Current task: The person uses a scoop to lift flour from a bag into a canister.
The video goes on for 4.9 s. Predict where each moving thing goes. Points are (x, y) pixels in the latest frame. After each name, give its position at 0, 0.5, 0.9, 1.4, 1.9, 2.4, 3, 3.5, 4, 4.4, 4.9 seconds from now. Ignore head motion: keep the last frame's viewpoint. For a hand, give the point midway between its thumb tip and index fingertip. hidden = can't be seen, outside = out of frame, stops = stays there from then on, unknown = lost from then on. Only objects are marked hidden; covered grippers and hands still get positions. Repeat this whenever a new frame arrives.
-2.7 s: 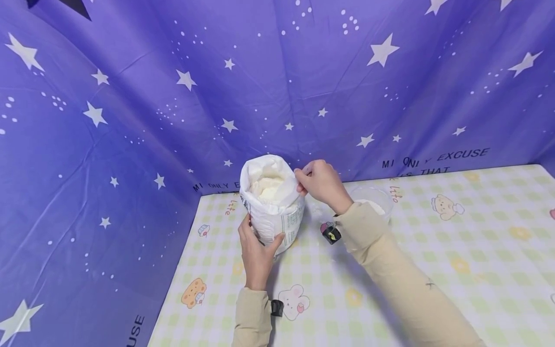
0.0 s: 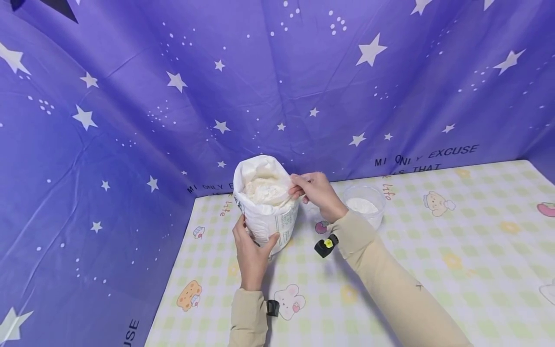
translucent plastic scoop: (276, 194) (280, 190) (284, 189) (289, 188) (297, 185) (314, 182) (341, 182) (362, 181) (375, 180) (381, 183) (383, 185)
right hand: (297, 182) (304, 180) (308, 181) (313, 179) (323, 179) (340, 177) (370, 178) (393, 178) (409, 176) stops

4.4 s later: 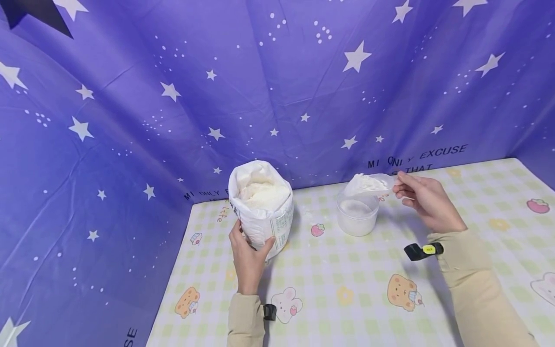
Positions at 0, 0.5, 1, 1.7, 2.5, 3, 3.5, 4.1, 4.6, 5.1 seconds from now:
translucent plastic scoop: (373, 184) (375, 187) (372, 188) (370, 187) (370, 179) (354, 168) (326, 167) (297, 171) (287, 175) (282, 178)
right hand: (403, 179) (403, 178) (397, 173) (392, 174) (392, 165) (376, 156) (348, 157) (318, 162) (304, 167) (297, 172)

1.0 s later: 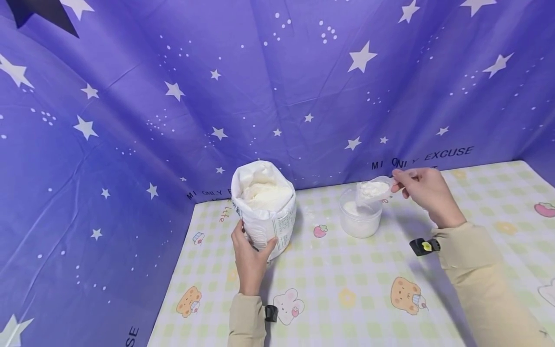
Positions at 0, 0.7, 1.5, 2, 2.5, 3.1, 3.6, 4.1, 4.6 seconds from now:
translucent plastic scoop: (376, 190) (374, 188) (374, 180) (357, 169) (329, 168) (301, 172) (290, 175) (285, 179) (279, 184)
right hand: (402, 175) (396, 176) (397, 167) (380, 158) (352, 158) (321, 163) (307, 168) (301, 173) (294, 175)

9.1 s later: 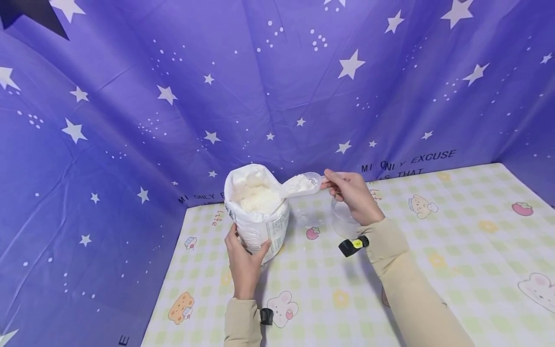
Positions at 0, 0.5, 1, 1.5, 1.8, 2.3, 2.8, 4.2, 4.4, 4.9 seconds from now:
translucent plastic scoop: (305, 184) (324, 179) (345, 182) (360, 188) (366, 190) (369, 193) (367, 194) (366, 190) (363, 181) (338, 173)
right hand: (329, 178) (351, 175) (373, 177) (386, 181) (393, 184) (395, 183) (387, 185) (384, 183) (383, 177) (356, 165)

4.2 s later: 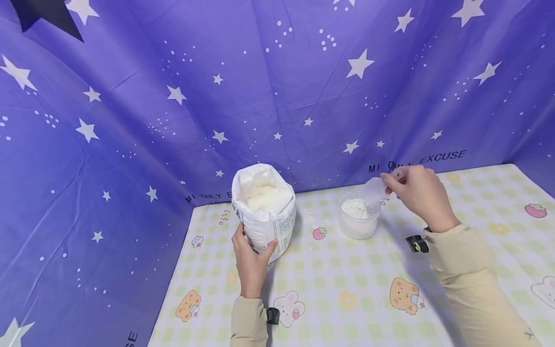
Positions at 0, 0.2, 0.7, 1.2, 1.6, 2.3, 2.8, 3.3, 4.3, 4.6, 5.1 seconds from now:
translucent plastic scoop: (374, 190) (372, 181) (346, 172) (307, 171) (294, 177) (280, 188) (271, 196) (266, 200) (270, 199) (275, 196) (283, 194)
right hand: (392, 183) (392, 177) (364, 165) (326, 164) (311, 170) (293, 186) (286, 194) (281, 198) (288, 190) (296, 187) (307, 184)

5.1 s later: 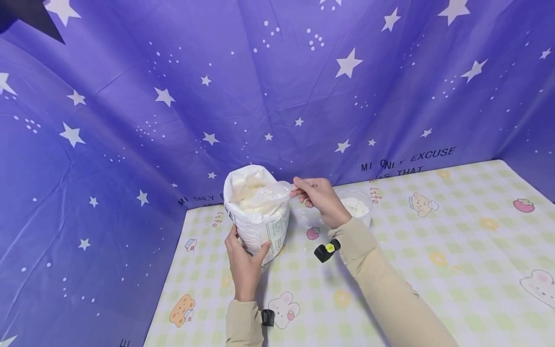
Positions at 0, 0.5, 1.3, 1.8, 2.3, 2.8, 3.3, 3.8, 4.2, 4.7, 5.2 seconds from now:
translucent plastic scoop: (275, 195) (286, 189) (314, 185) (333, 184) (350, 186) (361, 188) (367, 190) (367, 193) (365, 193) (367, 188) (370, 186)
right hand: (299, 185) (311, 182) (341, 180) (362, 180) (379, 182) (388, 182) (394, 183) (394, 179) (389, 182) (390, 178) (392, 177)

